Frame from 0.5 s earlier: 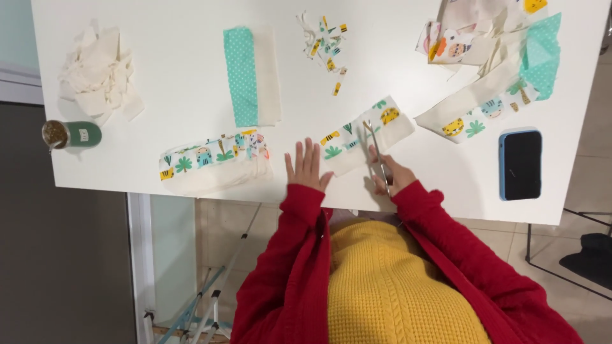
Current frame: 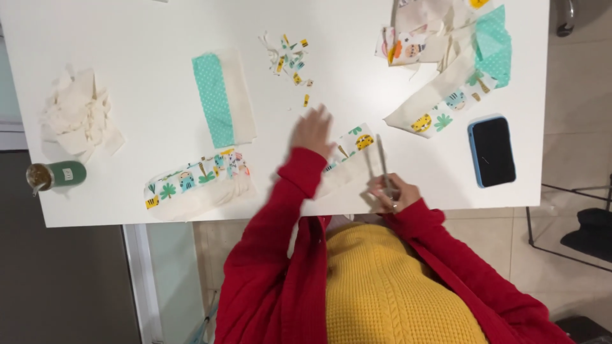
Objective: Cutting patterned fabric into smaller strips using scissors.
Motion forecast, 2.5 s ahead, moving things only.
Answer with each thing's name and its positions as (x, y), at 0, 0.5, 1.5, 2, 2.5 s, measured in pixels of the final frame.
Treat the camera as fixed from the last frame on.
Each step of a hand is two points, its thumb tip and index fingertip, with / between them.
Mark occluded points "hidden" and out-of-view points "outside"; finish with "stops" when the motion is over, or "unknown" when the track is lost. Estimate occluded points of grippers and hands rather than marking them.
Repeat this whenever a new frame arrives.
metal scissors: (384, 172) (398, 187) (293, 130) (224, 142) (428, 181)
animal-print and cream fabric strip: (346, 160) (346, 154) (246, 176) (180, 191) (203, 181)
left hand: (340, 144)/(327, 109) (373, 182)/(374, 150) (241, 176)/(231, 171) (195, 183)/(169, 171) (340, 145)/(327, 125)
right hand: (374, 193)/(373, 185) (392, 207)/(397, 208) (292, 129)/(298, 140) (232, 156)/(232, 147) (409, 194)/(415, 186)

